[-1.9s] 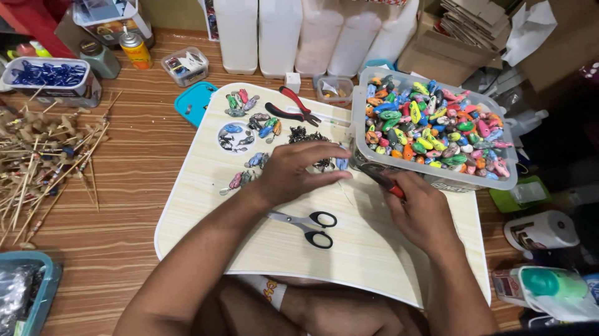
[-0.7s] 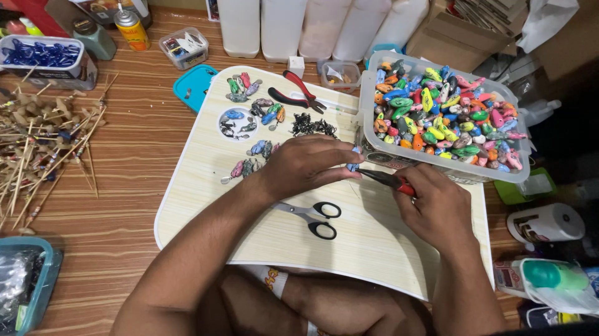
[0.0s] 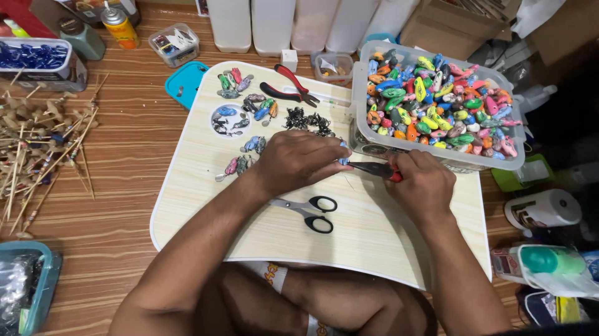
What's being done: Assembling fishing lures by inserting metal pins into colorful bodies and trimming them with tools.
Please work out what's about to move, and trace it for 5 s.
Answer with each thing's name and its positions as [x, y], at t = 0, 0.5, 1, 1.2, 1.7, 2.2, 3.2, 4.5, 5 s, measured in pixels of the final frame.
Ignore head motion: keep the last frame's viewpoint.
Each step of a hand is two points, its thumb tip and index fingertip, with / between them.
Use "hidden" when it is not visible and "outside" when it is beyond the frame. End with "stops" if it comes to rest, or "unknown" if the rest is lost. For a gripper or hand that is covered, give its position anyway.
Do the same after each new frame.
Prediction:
light blue fishing lure body with wire: [343, 157] [343, 156] [347, 161] [346, 162] [345, 162] [342, 158] [353, 148] [353, 161] [359, 161]
red-handled needle-nose pliers: [384, 171] [382, 174] [384, 178] [386, 178] [385, 175] [381, 173] [355, 185] [349, 195] [349, 195]
left hand: [344, 165]/[345, 153] [346, 165]/[349, 151] [350, 173]/[353, 158] [347, 171]/[348, 157] [347, 169]/[349, 157] [346, 164]/[347, 152] [338, 149]/[357, 138] [349, 166]/[357, 154] [350, 164]/[358, 156]
right hand: [393, 170]/[396, 166] [385, 179]/[387, 169] [380, 185]/[379, 170] [386, 185]/[387, 170] [386, 183]/[395, 173] [391, 177]/[399, 172] [359, 199]/[367, 186] [363, 170]/[365, 155] [361, 171]/[366, 155]

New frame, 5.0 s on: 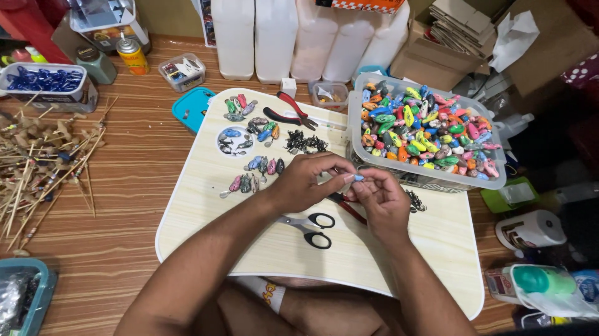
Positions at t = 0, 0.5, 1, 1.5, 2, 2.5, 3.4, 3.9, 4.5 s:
light blue fishing lure body with wire: [356, 177] [353, 179] [352, 180] [354, 182] [356, 180] [354, 180] [347, 168] [346, 167] [340, 159]
red-handled needle-nose pliers: [348, 206] [348, 206] [348, 206] [348, 206] [348, 206] [348, 206] [347, 199] [346, 202] [386, 176]
left hand: [348, 179]/[355, 172] [346, 181]/[358, 171] [347, 186]/[358, 172] [345, 186]/[359, 176] [343, 177]/[358, 163] [343, 176]/[359, 166] [346, 187]/[353, 147] [345, 185]/[351, 139] [340, 173]/[349, 145]
right hand: [358, 187]/[362, 173] [362, 188]/[366, 176] [360, 191]/[367, 179] [360, 193]/[368, 182] [358, 196]/[369, 187] [353, 195]/[370, 179] [350, 208]/[355, 192] [359, 228]/[357, 201] [378, 188]/[379, 184]

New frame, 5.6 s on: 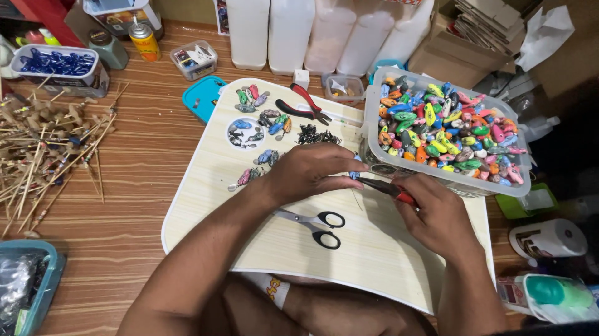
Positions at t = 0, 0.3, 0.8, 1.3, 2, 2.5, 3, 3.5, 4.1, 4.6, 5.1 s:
light blue fishing lure body with wire: [355, 171] [355, 172] [354, 174] [348, 165] [356, 161] [364, 172] [365, 172] [364, 177] [368, 178] stops
red-handled needle-nose pliers: [393, 190] [394, 192] [394, 191] [388, 184] [354, 196] [357, 202] stops
left hand: [357, 184]/[363, 168] [357, 184]/[359, 170] [357, 186]/[358, 172] [354, 176]/[353, 162] [351, 163]/[366, 148] [358, 177]/[366, 164] [360, 178]/[370, 163] [359, 183]/[371, 171] [362, 187]/[372, 171] [361, 182]/[365, 169] [360, 180]/[364, 169]
right hand: [398, 201]/[392, 186] [401, 201]/[396, 189] [400, 193]/[404, 189] [397, 193]/[400, 182] [358, 212]/[360, 194] [368, 193]/[371, 171] [373, 185]/[377, 170] [370, 189]/[377, 176] [375, 187]/[381, 175] [364, 185]/[371, 170] [365, 185]/[376, 173]

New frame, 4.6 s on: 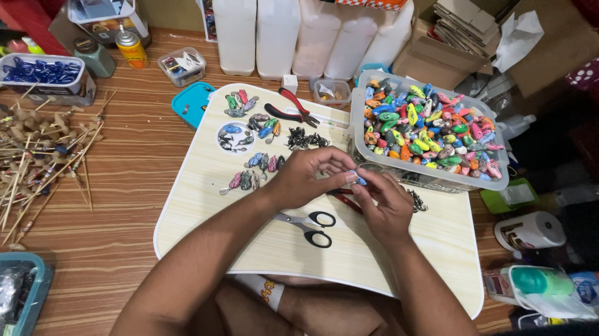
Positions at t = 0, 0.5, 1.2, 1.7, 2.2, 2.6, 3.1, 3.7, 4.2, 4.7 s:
light blue fishing lure body with wire: [360, 180] [360, 179] [361, 179] [356, 168] [348, 164] [350, 163] [335, 148] [341, 164] [346, 169] [357, 187]
red-handled needle-nose pliers: [346, 198] [346, 198] [346, 198] [346, 198] [346, 198] [346, 198] [397, 169] [373, 188] [363, 188] [375, 198]
left hand: [350, 181]/[354, 169] [349, 179]/[353, 169] [349, 178]/[355, 168] [342, 163]/[353, 154] [352, 185]/[353, 150] [350, 182]/[353, 145] [338, 160]/[344, 137] [342, 178]/[349, 159] [343, 183]/[353, 167] [348, 201]/[362, 189]
right hand: [353, 184]/[360, 170] [354, 184]/[365, 172] [355, 185]/[368, 169] [352, 188]/[369, 178] [342, 194]/[348, 180] [361, 219]/[358, 190] [424, 196]/[381, 183] [366, 196]/[360, 188] [364, 194]/[357, 180] [370, 205]/[370, 202]

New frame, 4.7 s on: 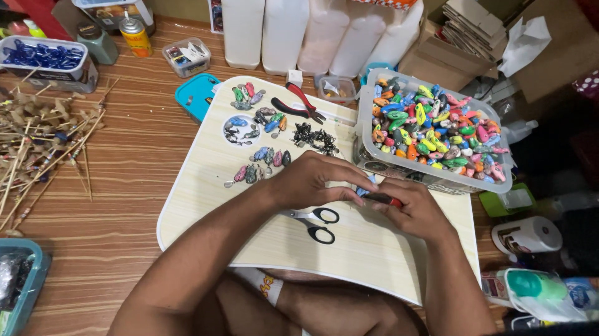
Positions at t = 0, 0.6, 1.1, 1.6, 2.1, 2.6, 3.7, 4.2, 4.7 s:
light blue fishing lure body with wire: [366, 187] [374, 210] [371, 189] [369, 192] [352, 150] [357, 154] [362, 173] [365, 180] [365, 173]
red-handled needle-nose pliers: [386, 199] [389, 213] [394, 198] [394, 199] [356, 195] [365, 201] stops
left hand: [356, 200]/[371, 189] [368, 228]/[382, 216] [364, 201]/[380, 187] [361, 201]/[379, 190] [351, 161]/[357, 145] [355, 166]/[363, 143] [360, 185]/[371, 164] [362, 188]/[377, 173] [361, 175]/[372, 163]
right hand: [375, 205]/[375, 202] [370, 223]/[391, 221] [381, 205]/[382, 194] [377, 206]/[384, 203] [356, 209]/[361, 195] [364, 189]/[363, 174] [370, 180]/[367, 178] [360, 183]/[365, 176] [372, 183]/[378, 171]

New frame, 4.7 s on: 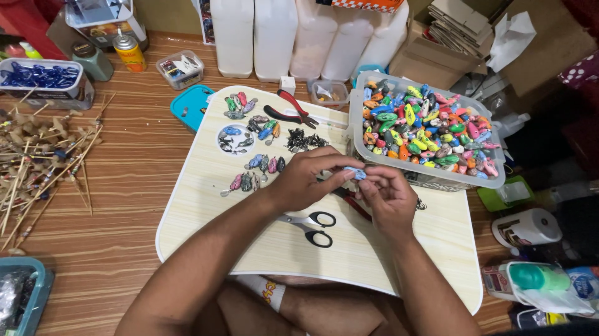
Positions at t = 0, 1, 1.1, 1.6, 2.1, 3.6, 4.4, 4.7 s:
light blue fishing lure body with wire: [355, 173] [355, 179] [355, 180] [355, 177] [358, 178] [344, 165] [359, 172] [360, 171]
left hand: [349, 175]/[360, 162] [348, 181]/[361, 171] [348, 181]/[360, 172] [346, 179]/[361, 163] [345, 174]/[359, 163] [328, 144]/[348, 151] [350, 172]/[356, 159] [349, 171]/[354, 161]
right hand: [364, 182]/[369, 170] [362, 187]/[369, 177] [363, 187]/[369, 178] [357, 192]/[369, 182] [354, 190]/[368, 176] [342, 185]/[361, 168] [354, 182]/[372, 166] [355, 181]/[375, 162]

